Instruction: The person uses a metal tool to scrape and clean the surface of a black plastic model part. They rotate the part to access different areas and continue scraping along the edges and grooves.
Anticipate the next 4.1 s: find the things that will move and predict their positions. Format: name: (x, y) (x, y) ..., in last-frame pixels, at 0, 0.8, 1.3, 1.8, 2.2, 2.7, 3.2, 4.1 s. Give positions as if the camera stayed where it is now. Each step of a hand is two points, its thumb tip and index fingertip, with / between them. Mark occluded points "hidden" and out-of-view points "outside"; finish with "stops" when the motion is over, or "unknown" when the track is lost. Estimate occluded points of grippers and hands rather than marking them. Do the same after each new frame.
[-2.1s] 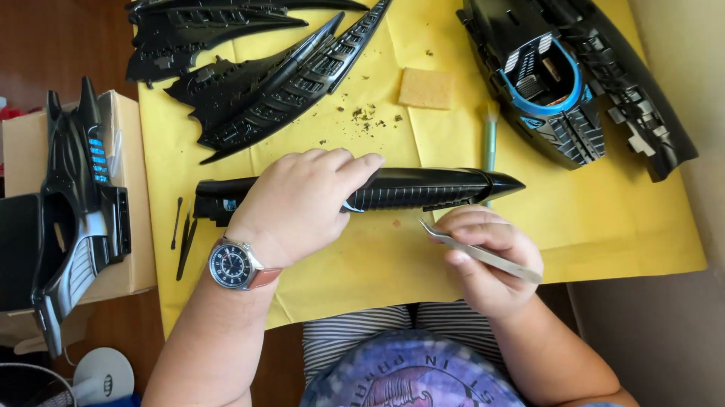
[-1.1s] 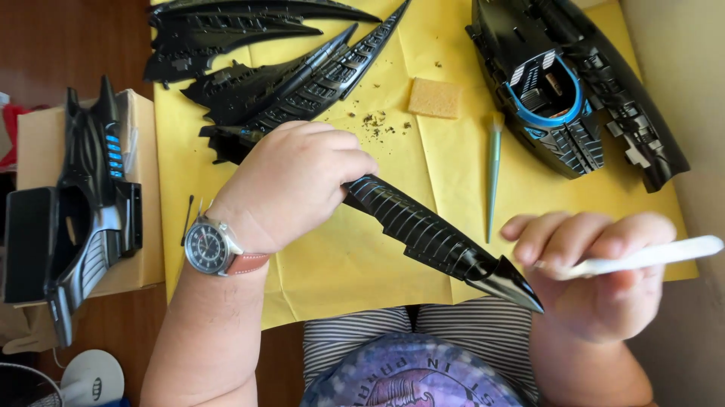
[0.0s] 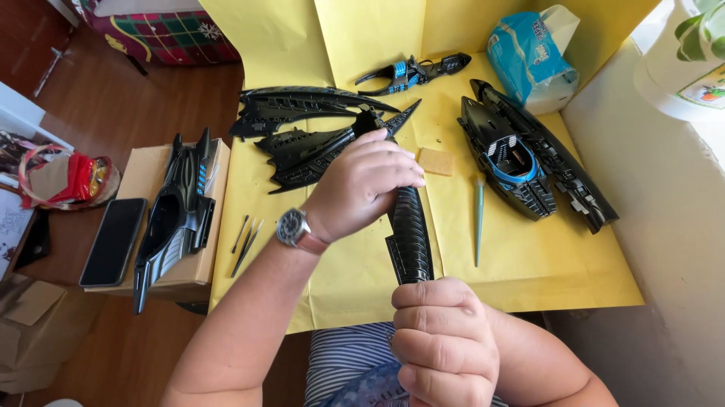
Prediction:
long black ribbed plastic model part: (406, 215) (396, 212) (372, 226) (393, 227) (388, 225) (350, 134) stops
silver curved metal tweezers: hidden (385, 320) (442, 286) (488, 258) (464, 235) (412, 74) (385, 64) (387, 69)
left hand: (401, 178)/(421, 187) (357, 191)/(362, 185) (378, 209)/(403, 209) (394, 216)/(416, 215) (390, 214)/(410, 210) (349, 119)/(377, 109) (351, 121)/(377, 117) (354, 122)/(377, 121)
right hand: (417, 403)/(415, 374) (410, 391)/(403, 348) (369, 398)/(369, 356) (458, 255)/(467, 243) (433, 234)/(444, 224) (393, 84)/(398, 75) (376, 77)/(378, 68) (375, 78)/(380, 73)

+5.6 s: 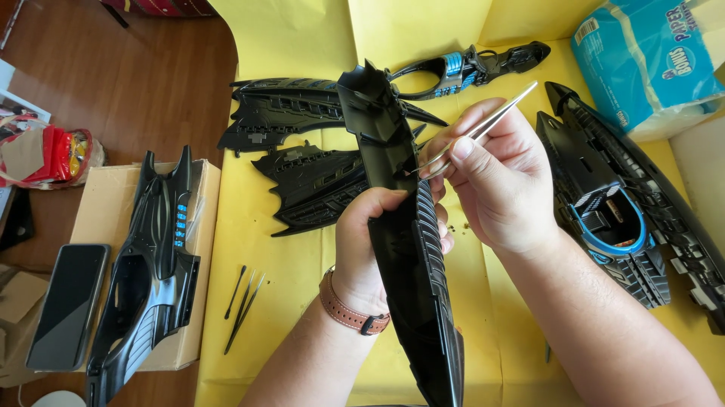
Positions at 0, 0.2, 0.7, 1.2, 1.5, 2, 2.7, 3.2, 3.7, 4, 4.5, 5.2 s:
silver curved metal tweezers: (475, 133) (476, 133) (478, 134) (481, 132) (491, 133) (492, 130) (491, 132) (491, 130) (491, 132) (490, 132) (504, 126) (488, 121)
right hand: (456, 144)/(461, 139) (457, 144)/(462, 143) (458, 144)/(464, 147) (460, 143)/(462, 146) (466, 150)/(469, 146) (467, 145)/(469, 138) (466, 147)/(469, 140) (468, 145)/(469, 140) (465, 146)/(471, 141) (465, 146)/(471, 144) (480, 141)/(480, 137) (464, 137)/(465, 150)

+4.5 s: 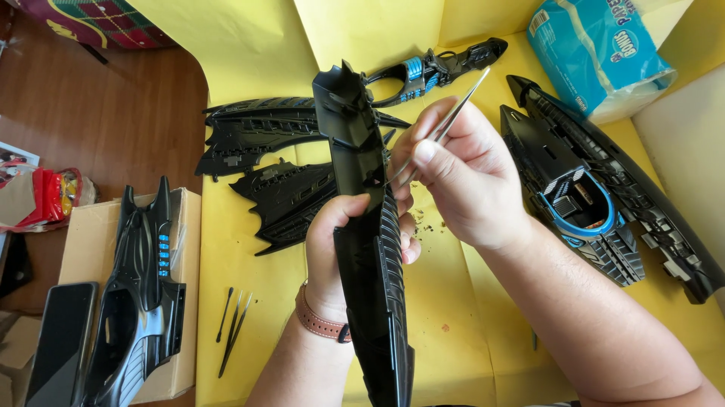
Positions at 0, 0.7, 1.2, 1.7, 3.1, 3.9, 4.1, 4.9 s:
long black ribbed plastic model part: (369, 216) (375, 216) (375, 216) (376, 216) (386, 220) (381, 221) stops
silver curved metal tweezers: (439, 131) (429, 127) (428, 126) (430, 127) (422, 136) (424, 139) (427, 134) (425, 131)
left hand: (365, 196)/(407, 193) (369, 190)/(401, 191) (369, 189)/(409, 190) (369, 189)/(406, 191) (381, 196)/(415, 211) (378, 195)/(410, 208) (379, 195)/(406, 198) (378, 194)/(406, 203)
right hand: (419, 148)/(421, 143) (408, 145)/(413, 156) (406, 146)/(411, 157) (408, 147)/(413, 160) (403, 164)/(411, 173) (400, 168)/(413, 177) (401, 163)/(411, 178) (404, 154)/(413, 166)

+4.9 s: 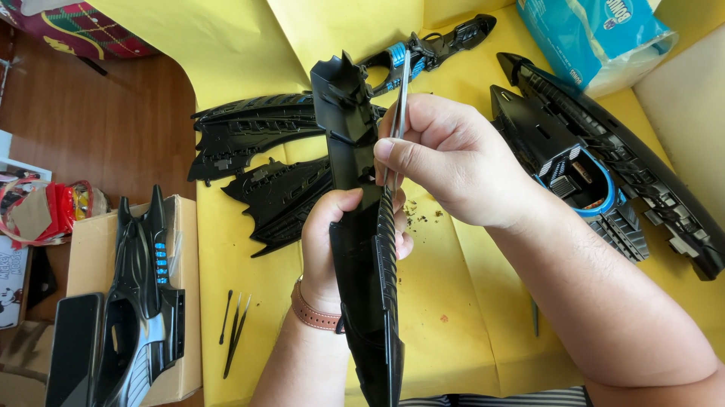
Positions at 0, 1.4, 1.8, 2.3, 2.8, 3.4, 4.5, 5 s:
silver curved metal tweezers: (398, 122) (400, 121) (396, 125) (432, 97) (429, 123) (422, 132) stops
left hand: (360, 190)/(388, 197) (358, 190)/(393, 192) (359, 191)/(385, 203) (359, 201)/(386, 193) (355, 201)/(375, 204) (355, 198)/(383, 197) (359, 198)/(379, 201) (358, 196)/(386, 189)
right hand: (378, 148)/(389, 159) (381, 143)/(389, 155) (372, 156)/(387, 169) (419, 115)/(408, 116) (403, 146)/(395, 149) (393, 159)/(386, 160) stops

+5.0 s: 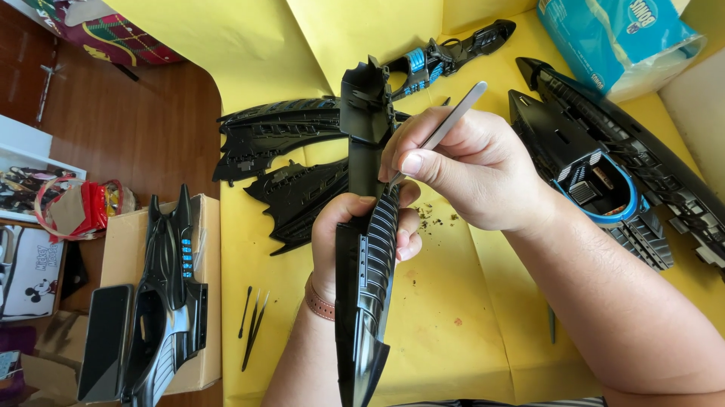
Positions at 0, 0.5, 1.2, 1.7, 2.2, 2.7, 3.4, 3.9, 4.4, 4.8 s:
silver curved metal tweezers: (437, 136) (437, 134) (434, 134) (433, 132) (433, 133) (433, 132) (432, 134) (429, 137) (426, 142) (421, 157)
right hand: (405, 161)/(403, 167) (405, 158)/(403, 168) (403, 157)/(405, 169) (401, 155)/(403, 167) (401, 155)/(403, 167) (404, 150)/(404, 165) (401, 157)/(403, 169) (399, 161)/(399, 175) (396, 169)/(397, 180) (393, 184)/(397, 189)

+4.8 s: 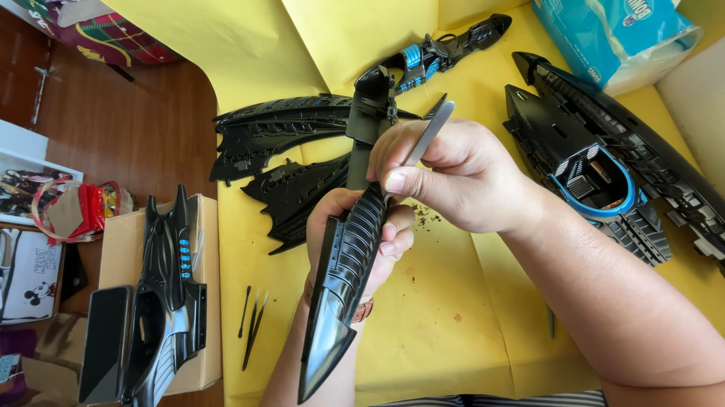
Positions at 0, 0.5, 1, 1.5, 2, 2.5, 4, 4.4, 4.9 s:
long black ribbed plastic model part: (362, 210) (364, 197) (372, 192) (353, 179) (322, 185) (342, 202) (398, 242) (391, 248) (391, 250)
silver curved metal tweezers: (416, 153) (471, 82) (415, 171) (395, 167) (385, 167) (417, 173) (517, 222) (514, 215) (511, 213)
left hand: (364, 193)/(385, 190) (356, 201)/(412, 159) (358, 210)/(388, 217) (322, 162)/(386, 211) (379, 197)/(308, 145) (396, 211)/(383, 173) (446, 258)/(396, 197) (444, 244)/(391, 199) (447, 259)/(393, 201)
right hand: (388, 180)/(393, 185) (456, 86)/(433, 97) (417, 178)/(384, 152) (383, 180)/(384, 152) (360, 203)/(365, 163) (363, 216)/(363, 171) (497, 239)/(498, 216) (495, 230)/(501, 209) (491, 231)/(494, 212)

